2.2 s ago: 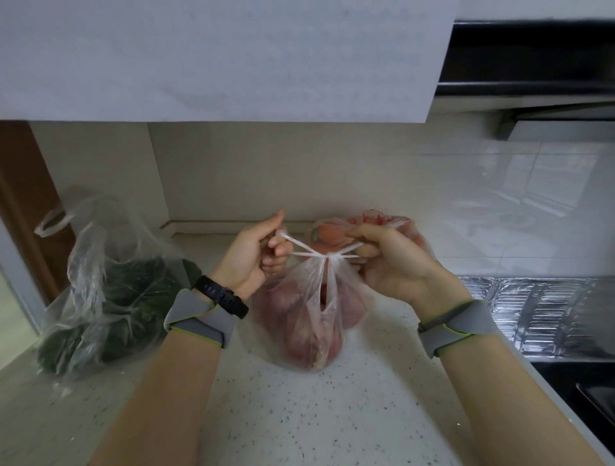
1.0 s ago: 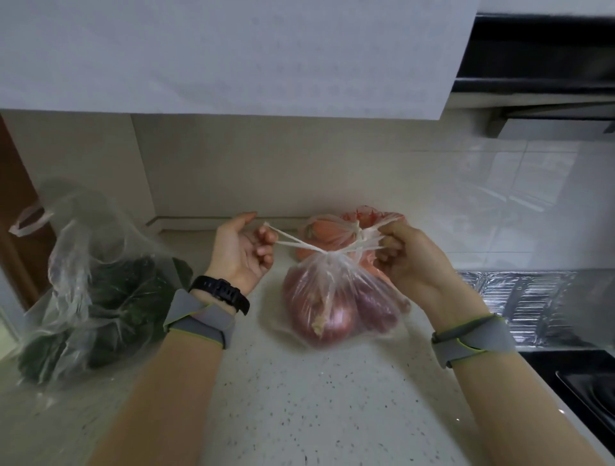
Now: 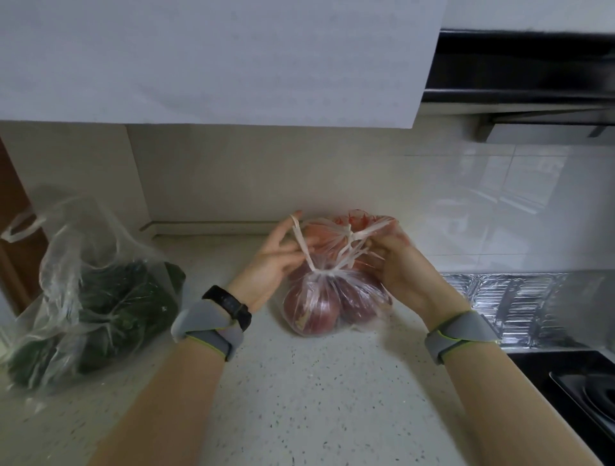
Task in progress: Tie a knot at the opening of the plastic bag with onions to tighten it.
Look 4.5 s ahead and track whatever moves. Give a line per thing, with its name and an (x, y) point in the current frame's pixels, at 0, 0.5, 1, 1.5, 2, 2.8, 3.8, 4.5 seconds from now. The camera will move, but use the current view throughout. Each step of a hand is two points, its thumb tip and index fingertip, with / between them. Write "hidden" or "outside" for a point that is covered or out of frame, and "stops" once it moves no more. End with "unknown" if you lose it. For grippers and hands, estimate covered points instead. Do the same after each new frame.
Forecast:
clear plastic bag of red onions: (334, 300) (334, 300) (331, 301) (330, 300) (329, 301) (332, 306) (340, 309) (324, 310)
left hand: (305, 256)/(305, 214) (313, 261)/(299, 255) (308, 254)/(304, 244) (309, 260)/(298, 261) (311, 256)/(271, 285) (315, 251)/(325, 271) (338, 253)/(325, 277) (324, 265)/(321, 275)
right hand: (365, 239)/(365, 242) (361, 240)/(354, 239) (349, 252)/(345, 232) (344, 253)/(349, 227) (345, 253)/(349, 227) (363, 248)/(358, 246) (351, 238)/(351, 227) (330, 274)/(338, 287)

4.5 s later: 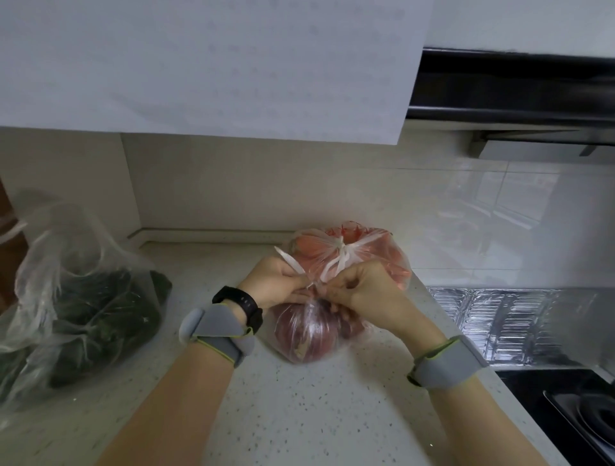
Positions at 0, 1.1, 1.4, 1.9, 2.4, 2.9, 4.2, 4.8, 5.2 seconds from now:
left hand: (313, 278)/(310, 288) (305, 281)/(315, 277) (303, 281)/(310, 276) (297, 272)/(295, 272) (297, 275)/(297, 274) (300, 277)/(298, 278) (297, 278)/(295, 284) (293, 285)/(293, 287) (296, 285)/(292, 288)
right hand: (318, 288)/(326, 301) (327, 269)/(335, 298) (328, 278)/(323, 297) (319, 262)/(309, 262) (304, 277)/(300, 275) (301, 279)/(306, 279) (313, 280)/(312, 282) (327, 272)/(324, 274) (310, 281)/(314, 285)

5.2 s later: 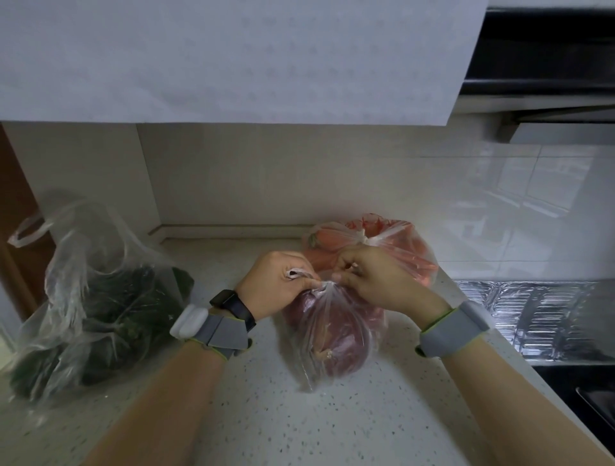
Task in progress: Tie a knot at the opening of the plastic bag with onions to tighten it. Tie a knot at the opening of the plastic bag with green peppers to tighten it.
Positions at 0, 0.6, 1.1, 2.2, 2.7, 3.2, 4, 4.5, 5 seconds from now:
clear plastic bag of red onions: (332, 329) (332, 329) (330, 329) (274, 320) (258, 263) (242, 257) (243, 271) stops
clear plastic bag of green peppers: (100, 319) (100, 319) (100, 319) (100, 319) (100, 319) (100, 319) (98, 318) (220, 351) (334, 370)
left hand: (321, 281)/(316, 283) (314, 278)/(308, 284) (312, 278)/(304, 283) (286, 339)/(277, 279) (258, 271)/(240, 248) (245, 271)/(239, 243) (105, 329)/(98, 323) (196, 353)/(199, 336) (300, 313)/(313, 285)
right hand: (334, 276)/(339, 281) (335, 284)/(333, 278) (334, 276)/(334, 276) (293, 340)/(297, 282) (286, 270)/(286, 242) (261, 280)/(272, 241) (175, 296)/(160, 305) (282, 344)/(257, 345) (421, 334)/(403, 325)

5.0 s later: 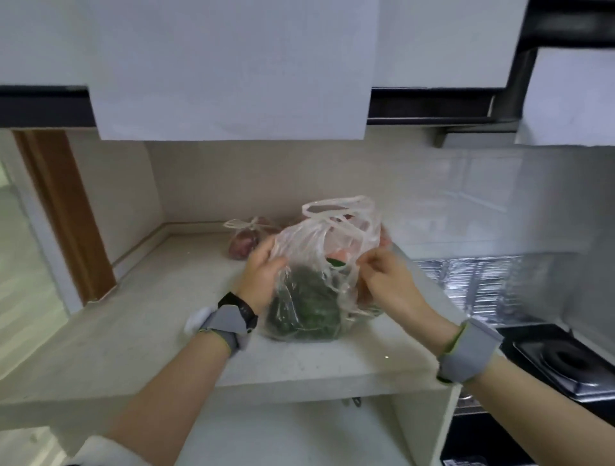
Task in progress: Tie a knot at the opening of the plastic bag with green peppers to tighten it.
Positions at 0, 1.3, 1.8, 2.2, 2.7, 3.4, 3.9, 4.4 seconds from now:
clear plastic bag of green peppers: (313, 290) (324, 302) (329, 303) (329, 309) (324, 303) (316, 299) stops
left hand: (290, 257)/(298, 240) (338, 217)/(344, 231) (360, 214)/(374, 226) (426, 247)/(422, 222) (353, 211)/(361, 233) (311, 238)/(314, 236) (296, 233)/(303, 232) (287, 244)/(303, 231)
right hand: (365, 265)/(354, 261) (375, 238)/(371, 243) (413, 196)/(404, 217) (389, 203)/(393, 208) (387, 204)/(397, 218) (322, 241)/(321, 210) (308, 211)/(302, 236) (308, 209)/(300, 224)

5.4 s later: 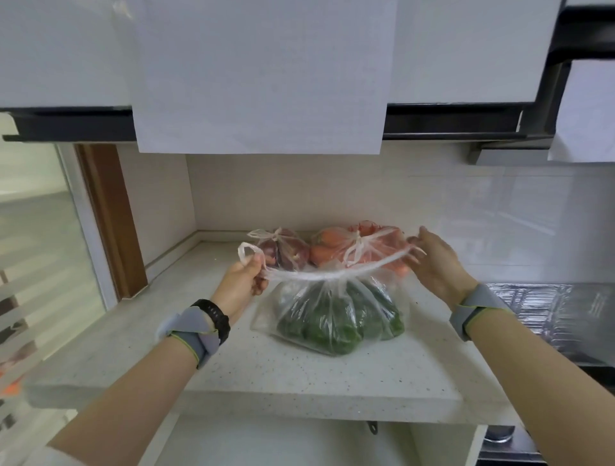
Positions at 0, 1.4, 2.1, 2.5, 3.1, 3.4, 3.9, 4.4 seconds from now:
clear plastic bag of green peppers: (333, 313) (349, 314) (343, 316) (343, 317) (346, 314) (346, 305) (343, 310) (348, 310)
left hand: (262, 254)/(276, 262) (358, 289)/(344, 283) (356, 293)/(345, 283) (354, 295)/(344, 288) (343, 273)/(344, 270) (317, 231)/(330, 253) (306, 252)/(310, 266) (349, 249)/(355, 255)
right hand: (417, 228)/(413, 238) (344, 264)/(338, 272) (343, 269)/(340, 278) (342, 271)/(344, 280) (345, 261)/(346, 276) (374, 238)/(363, 251) (372, 251)/(369, 265) (386, 234)/(381, 248)

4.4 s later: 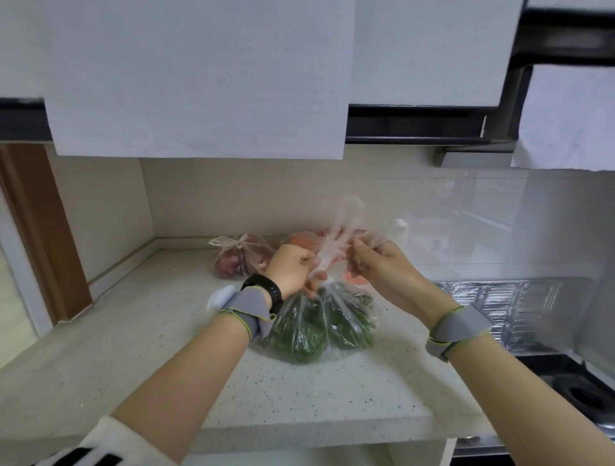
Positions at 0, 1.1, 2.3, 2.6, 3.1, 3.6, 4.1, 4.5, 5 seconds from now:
clear plastic bag of green peppers: (315, 325) (319, 323) (315, 320) (312, 323) (328, 326) (328, 329) stops
left hand: (316, 259)/(323, 265) (323, 251)/(317, 276) (322, 276)/(329, 274) (317, 280)/(327, 277) (310, 273)/(322, 264) (310, 275)/(311, 268) (317, 279)/(317, 270) (318, 282)/(315, 275) (317, 280)/(315, 278)
right hand: (353, 242)/(348, 258) (346, 254)/(354, 268) (349, 250)/(337, 254) (330, 276)/(313, 269) (333, 277)/(323, 263) (313, 267)/(306, 270) (314, 272)/(315, 279) (316, 270)/(320, 284) (312, 276)/(303, 275)

